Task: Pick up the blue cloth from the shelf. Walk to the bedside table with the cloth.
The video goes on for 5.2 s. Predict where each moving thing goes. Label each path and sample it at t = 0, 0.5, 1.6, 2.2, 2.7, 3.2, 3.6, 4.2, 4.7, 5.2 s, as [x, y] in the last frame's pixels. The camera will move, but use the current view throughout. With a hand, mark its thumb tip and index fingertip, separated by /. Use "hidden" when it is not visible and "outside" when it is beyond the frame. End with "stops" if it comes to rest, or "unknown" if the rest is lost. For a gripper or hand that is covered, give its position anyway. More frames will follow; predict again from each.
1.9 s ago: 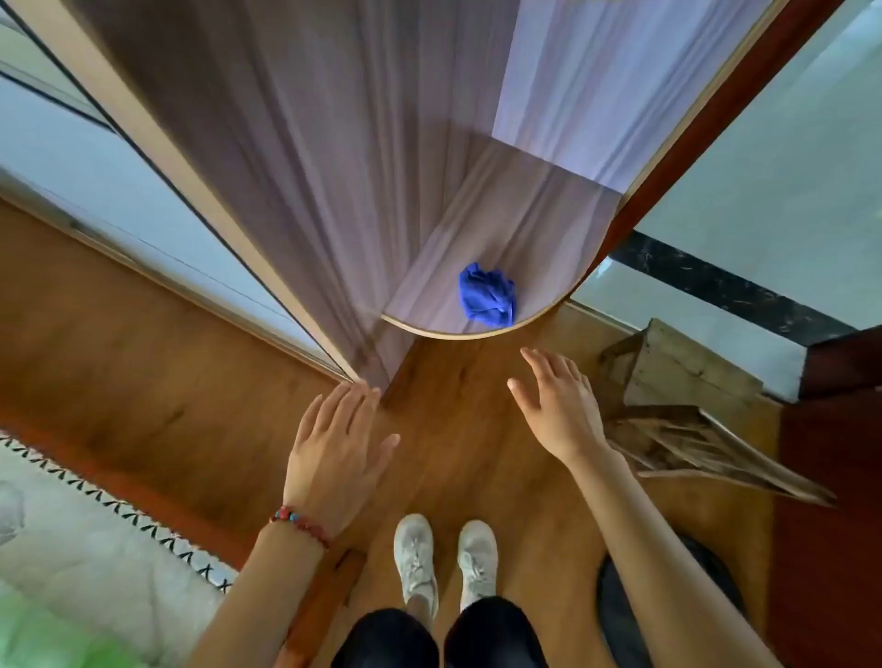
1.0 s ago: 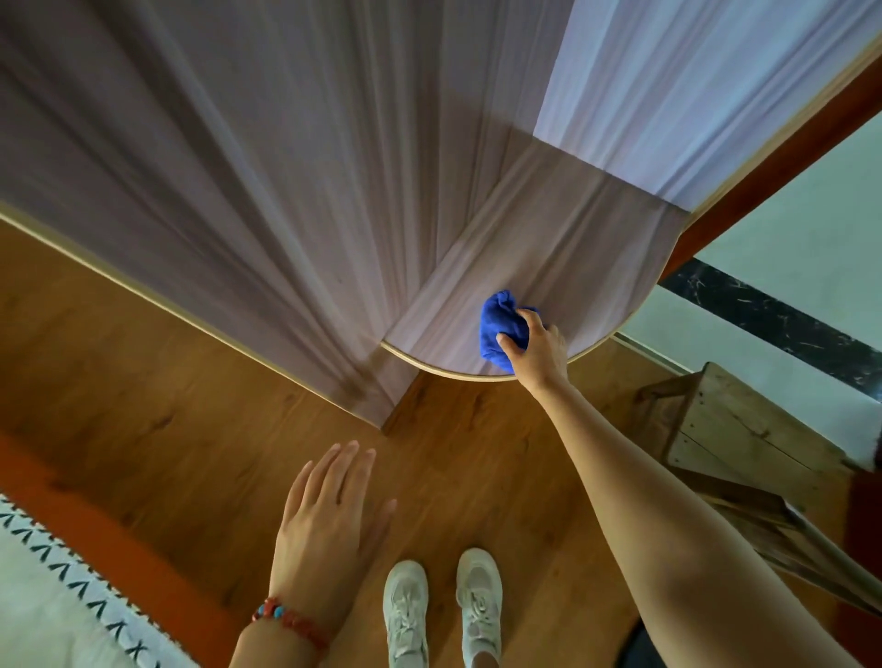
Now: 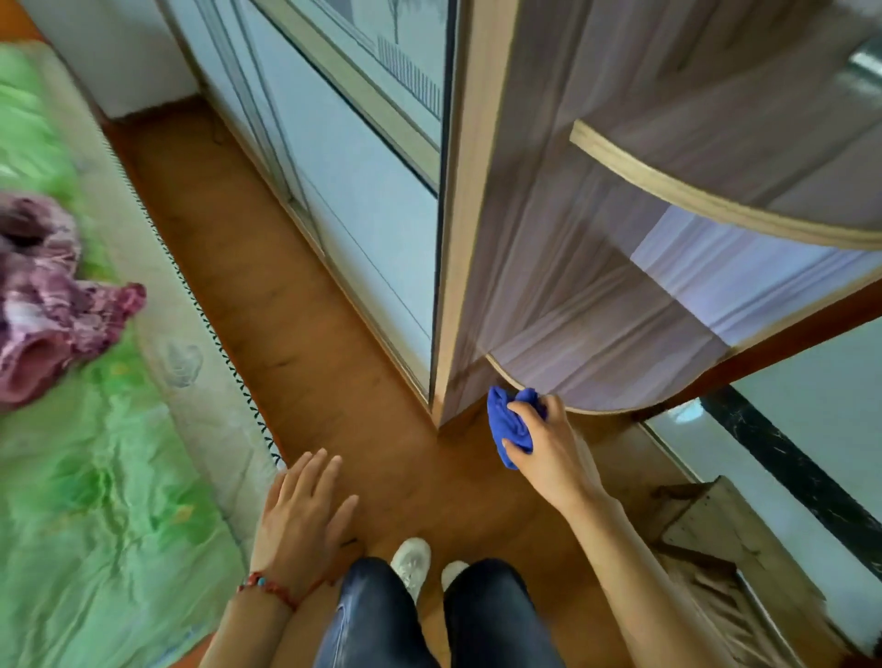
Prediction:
blue cloth: [513, 423] [399, 491] outside hidden hidden hidden hidden hidden hidden hidden
left hand: [352, 480]/[329, 475] outside unknown
right hand: [506, 439]/[511, 405] [406, 517]/[390, 479] outside unknown

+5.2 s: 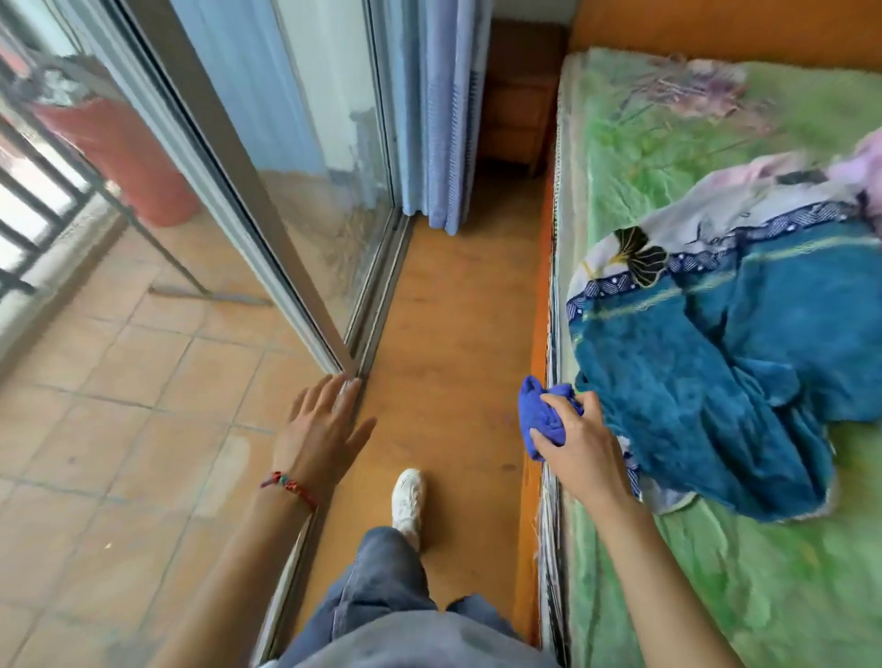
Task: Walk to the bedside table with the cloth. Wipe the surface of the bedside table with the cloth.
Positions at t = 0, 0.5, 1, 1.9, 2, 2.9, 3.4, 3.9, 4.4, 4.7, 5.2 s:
blue cloth: [546, 415] [526, 228] [567, 101] [598, 1] outside [569, 9] [552, 53] [554, 63] [553, 67] [554, 54] [551, 49]
left hand: [372, 417]/[352, 394] [399, 213]/[382, 221] [460, 90]/[445, 93] outside outside outside/[514, 14] [524, 49]/[518, 51] [525, 62]/[517, 66] [525, 63]/[518, 65] [528, 55]/[523, 52] [525, 54]/[522, 50]
right hand: [536, 429]/[545, 396] [516, 242]/[527, 218] [559, 110]/[568, 93] [590, 7]/outside [595, 2]/outside [564, 12]/[572, 8] [549, 49]/[552, 54] [548, 63]/[557, 62] [546, 66]/[556, 66] [550, 50]/[559, 53] [547, 44]/[557, 50]

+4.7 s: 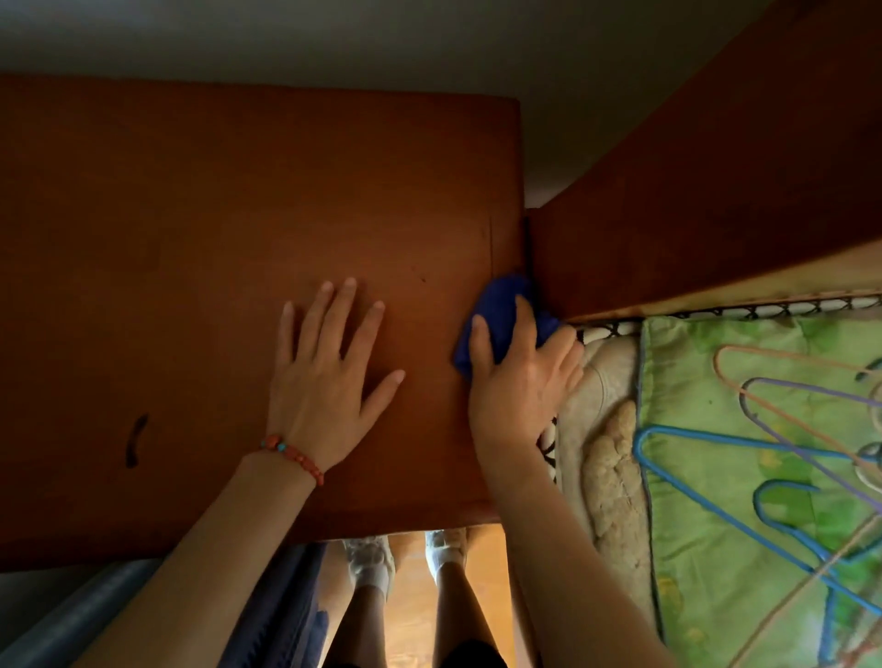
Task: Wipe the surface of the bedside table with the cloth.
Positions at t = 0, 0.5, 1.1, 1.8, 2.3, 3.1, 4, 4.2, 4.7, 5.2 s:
blue cloth: [503, 324] [489, 298] [479, 231] [492, 147] [454, 119] [441, 167] [443, 345] [448, 351] [448, 399] [391, 477]
left hand: [397, 364]/[370, 303] [382, 342]/[359, 282] [382, 328]/[357, 278] [352, 296]/[334, 249] [346, 293]/[331, 245] [339, 309]/[314, 253] [345, 409]/[330, 350] [345, 409]/[330, 352] [345, 484]/[327, 427] [327, 488]/[311, 434]
right hand: [486, 316]/[525, 304] [470, 287]/[512, 283] [466, 222]/[500, 214] [470, 135]/[512, 118] [421, 113]/[462, 95] [410, 165]/[446, 140] [412, 346]/[448, 310] [416, 350]/[448, 317] [418, 400]/[450, 363] [360, 494]/[391, 446]

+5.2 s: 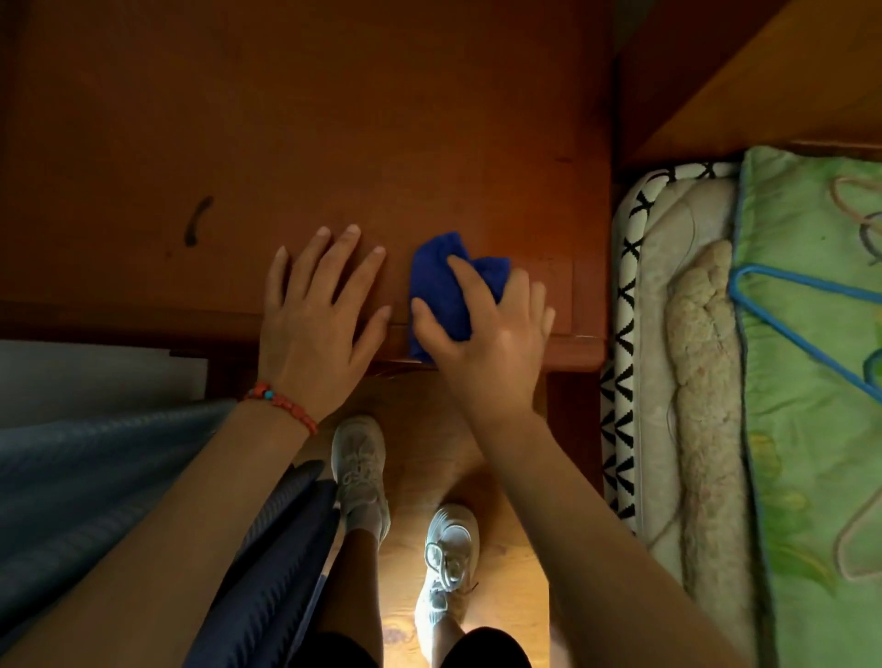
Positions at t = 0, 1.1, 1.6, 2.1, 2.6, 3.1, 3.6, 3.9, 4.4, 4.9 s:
blue cloth: [453, 292] [471, 139] [477, 81] [466, 23] outside outside outside [414, 2] [401, 96] [401, 182]
left hand: [383, 299]/[371, 248] [368, 241]/[364, 187] [380, 124]/[371, 84] [383, 118]/[375, 74] [361, 81]/[345, 38] [353, 82]/[344, 39] [323, 132]/[317, 85] [317, 133]/[311, 86] [309, 247]/[302, 191] [301, 247]/[294, 197]
right hand: [421, 298]/[455, 265] [438, 131]/[476, 115] [445, 71]/[483, 60] [435, 13]/[469, 4] outside outside outside outside [368, 81]/[409, 70] [364, 178]/[410, 157]

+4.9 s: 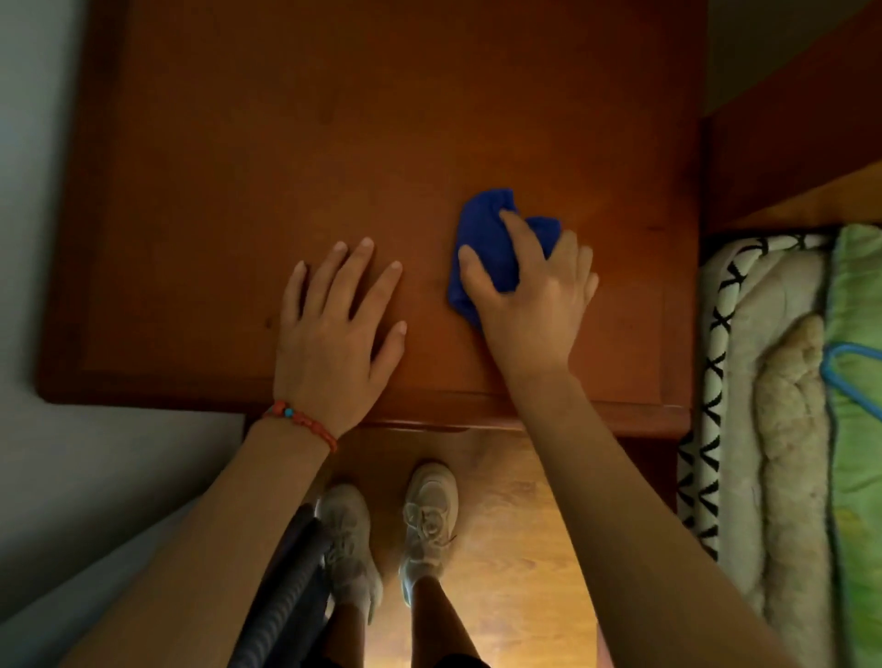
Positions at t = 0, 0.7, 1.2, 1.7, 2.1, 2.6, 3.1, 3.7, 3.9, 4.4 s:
blue cloth: [498, 251] [493, 355] [442, 307] [445, 180] [448, 120] [448, 1] outside outside [386, 64] [365, 122]
left hand: [397, 314]/[387, 260] [331, 354]/[324, 298] [334, 354]/[327, 296] [367, 269]/[358, 218] [367, 268]/[360, 214] [363, 171]/[348, 120] [363, 160]/[351, 118] [357, 166]/[346, 122] [330, 193]/[320, 158] [320, 244]/[306, 191]
right hand: [466, 249]/[504, 222] [458, 348]/[501, 320] [408, 288]/[449, 260] [416, 170]/[455, 151] [418, 101]/[454, 88] outside outside outside [351, 60]/[384, 38] [325, 109]/[364, 90]

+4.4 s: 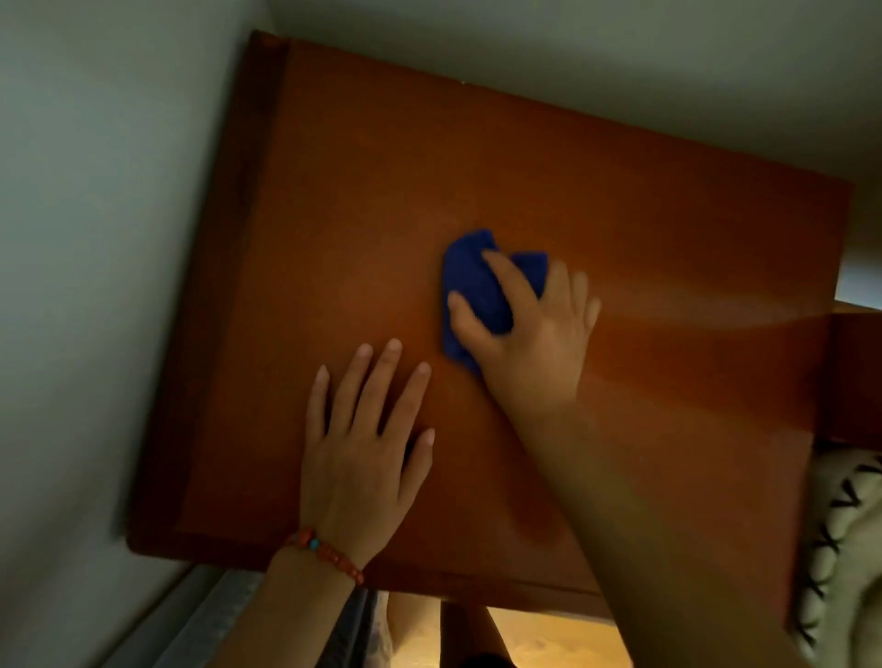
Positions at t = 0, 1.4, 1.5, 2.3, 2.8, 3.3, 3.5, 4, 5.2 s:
blue cloth: [489, 295] [448, 516] [437, 498] [377, 527] [409, 434] [425, 292] [432, 202] [434, 156] [371, 136]
left hand: [426, 417]/[417, 355] [331, 553]/[322, 493] [321, 564]/[310, 505] [288, 565]/[271, 501] [346, 484]/[331, 421] [372, 389]/[353, 331] [375, 372]/[354, 314] [378, 366]/[356, 313] [360, 316]/[335, 259]
right hand: [455, 286]/[489, 254] [410, 523]/[453, 473] [404, 505]/[447, 453] [338, 540]/[379, 482] [376, 430]/[411, 382] [391, 288]/[422, 247] [400, 202]/[434, 166] [403, 152]/[434, 121] [335, 138]/[366, 99]

